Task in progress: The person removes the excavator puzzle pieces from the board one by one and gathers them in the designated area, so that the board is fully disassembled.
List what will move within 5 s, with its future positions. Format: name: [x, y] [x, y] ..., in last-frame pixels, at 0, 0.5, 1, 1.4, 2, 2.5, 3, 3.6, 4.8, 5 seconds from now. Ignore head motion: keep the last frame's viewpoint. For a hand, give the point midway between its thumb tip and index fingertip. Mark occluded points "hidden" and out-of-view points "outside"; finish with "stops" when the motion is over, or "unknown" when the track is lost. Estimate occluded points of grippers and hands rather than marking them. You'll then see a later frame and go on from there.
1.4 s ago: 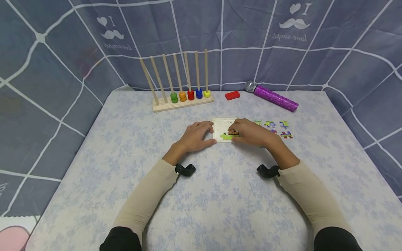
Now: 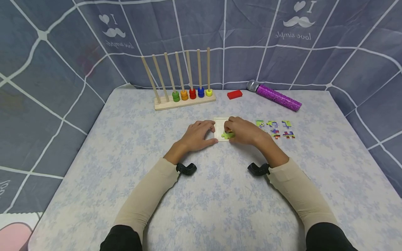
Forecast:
green excavator puzzle edge piece: [227, 135] [228, 136] [240, 125] [273, 141] [278, 145] [277, 145] [278, 145] hidden hidden hidden
right hand: [226, 137] [227, 136] [241, 127] [276, 142] [280, 148] [280, 149] [280, 148] [240, 135] [234, 136] [234, 136]

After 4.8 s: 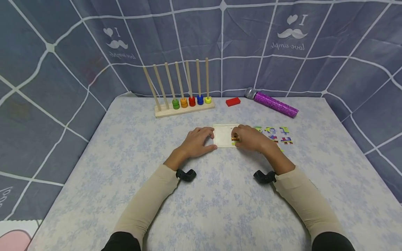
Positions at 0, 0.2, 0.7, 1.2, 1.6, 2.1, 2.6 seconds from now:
green and red excavator puzzle corner piece: [235, 142] [235, 141] [235, 141] [235, 141] [250, 131] [288, 149] [289, 150]
right hand: [232, 142] [232, 142] [232, 142] [233, 142] [249, 134] [288, 150] [290, 152]

